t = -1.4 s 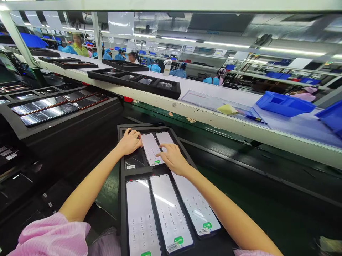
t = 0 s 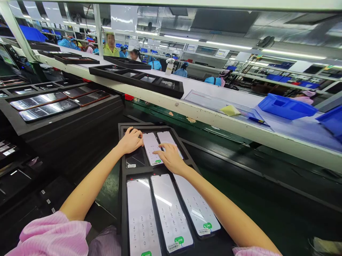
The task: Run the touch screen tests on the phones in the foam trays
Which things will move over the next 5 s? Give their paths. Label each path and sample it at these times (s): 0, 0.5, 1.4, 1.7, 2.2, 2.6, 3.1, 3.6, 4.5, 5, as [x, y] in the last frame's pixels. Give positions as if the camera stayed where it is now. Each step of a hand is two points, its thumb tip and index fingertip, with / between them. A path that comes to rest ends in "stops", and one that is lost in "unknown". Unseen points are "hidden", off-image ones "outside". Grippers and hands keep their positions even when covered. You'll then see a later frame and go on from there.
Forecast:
black phone with unlit screen: [134, 154] [134, 154] [134, 154] [134, 154] [134, 154] [134, 150] [193, 216] outside outside outside
left hand: [142, 140]/[140, 146] [142, 141]/[140, 147] [142, 140]/[141, 147] [142, 140]/[141, 147] [142, 137]/[142, 145] [142, 133]/[136, 140] unknown
right hand: [160, 152]/[153, 155] [167, 151]/[161, 159] [166, 150]/[156, 151] [174, 144]/[165, 149] [176, 145]/[166, 150] [192, 137]/[179, 141] outside outside outside outside

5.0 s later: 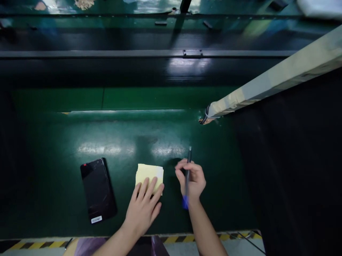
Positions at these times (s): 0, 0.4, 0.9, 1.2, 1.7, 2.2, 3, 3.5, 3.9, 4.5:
dark pen with blue cap: [188, 178] [181, 189] [183, 185] [182, 185] [182, 184] [183, 185] [184, 186] [184, 185] [184, 185] [185, 198]
right hand: [179, 170]/[180, 171] [163, 175]/[160, 169] [160, 167]/[164, 181] [159, 167]/[161, 180] [160, 167]/[163, 181] [161, 167]/[163, 180] [162, 167]/[164, 181] [162, 167]/[165, 181] [163, 167]/[165, 182] [169, 170]/[162, 169]

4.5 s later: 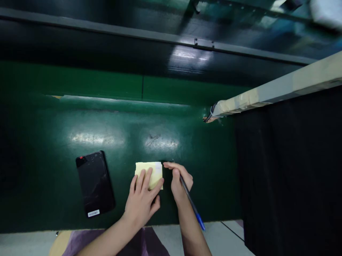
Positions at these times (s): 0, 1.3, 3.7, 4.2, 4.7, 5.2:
yellow sticker backing sheet: [149, 176] [143, 191] hidden hidden hidden hidden
dark pen with blue cap: [190, 197] [153, 222] hidden hidden hidden hidden
small white sticker: [159, 168] [146, 183] hidden hidden hidden hidden
left hand: [159, 193]/[164, 178] [140, 189]/[142, 189] [94, 198]/[80, 172] unknown
right hand: [174, 168]/[166, 166] [149, 189]/[145, 188] unknown

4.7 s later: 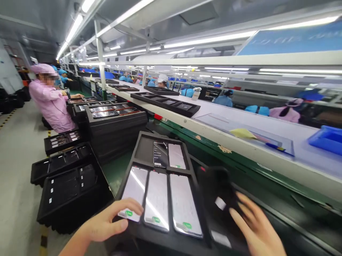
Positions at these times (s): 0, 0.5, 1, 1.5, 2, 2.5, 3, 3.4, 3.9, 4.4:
left hand: [127, 226]/[141, 223] [123, 158]/[127, 161] [154, 156]/[157, 158] [172, 161]/[173, 164] [173, 160]/[175, 162] [172, 157]/[174, 158] [173, 158]/[174, 159] [173, 160]/[173, 164] [151, 164]/[158, 164] [125, 193]/[126, 174]

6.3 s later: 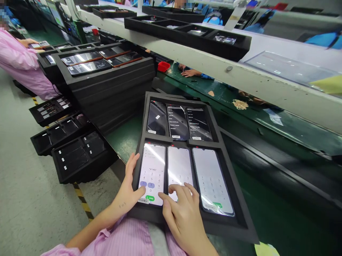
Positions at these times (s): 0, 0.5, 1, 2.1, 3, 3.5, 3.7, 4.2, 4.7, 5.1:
left hand: [141, 186]/[137, 155] [141, 185]/[136, 158] [177, 219]/[182, 198] [182, 210]/[180, 188] [181, 208]/[179, 197] [228, 232]/[218, 204] [229, 231]/[219, 203] [232, 235]/[217, 199] [228, 224]/[215, 192] [229, 225]/[217, 197]
right hand: [170, 198]/[158, 196] [204, 206]/[190, 192] [214, 210]/[196, 202] [202, 203]/[185, 193] [212, 207]/[195, 200] [259, 216]/[234, 205] [260, 218]/[236, 207] [252, 212]/[232, 200] [256, 216]/[233, 201] [251, 212]/[232, 203]

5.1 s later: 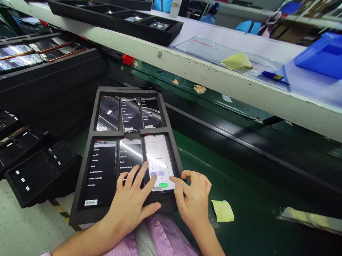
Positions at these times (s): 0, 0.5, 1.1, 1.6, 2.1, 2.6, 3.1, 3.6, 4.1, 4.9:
left hand: [160, 200]/[156, 178] [144, 206]/[151, 184] [86, 138]/[99, 136] [94, 112]/[103, 108] [94, 113]/[99, 107] [92, 133]/[90, 120] [91, 162]/[83, 143] [88, 169]/[83, 147] [90, 175]/[84, 147] [111, 105]/[115, 105]
right hand: [180, 183]/[170, 179] [194, 175]/[179, 168] [164, 128]/[153, 132] [133, 108]/[128, 116] [153, 107]/[145, 115] [168, 123]/[156, 127] [171, 175]/[158, 170] [135, 176]/[128, 174] [155, 163]/[146, 157] [151, 96]/[144, 103]

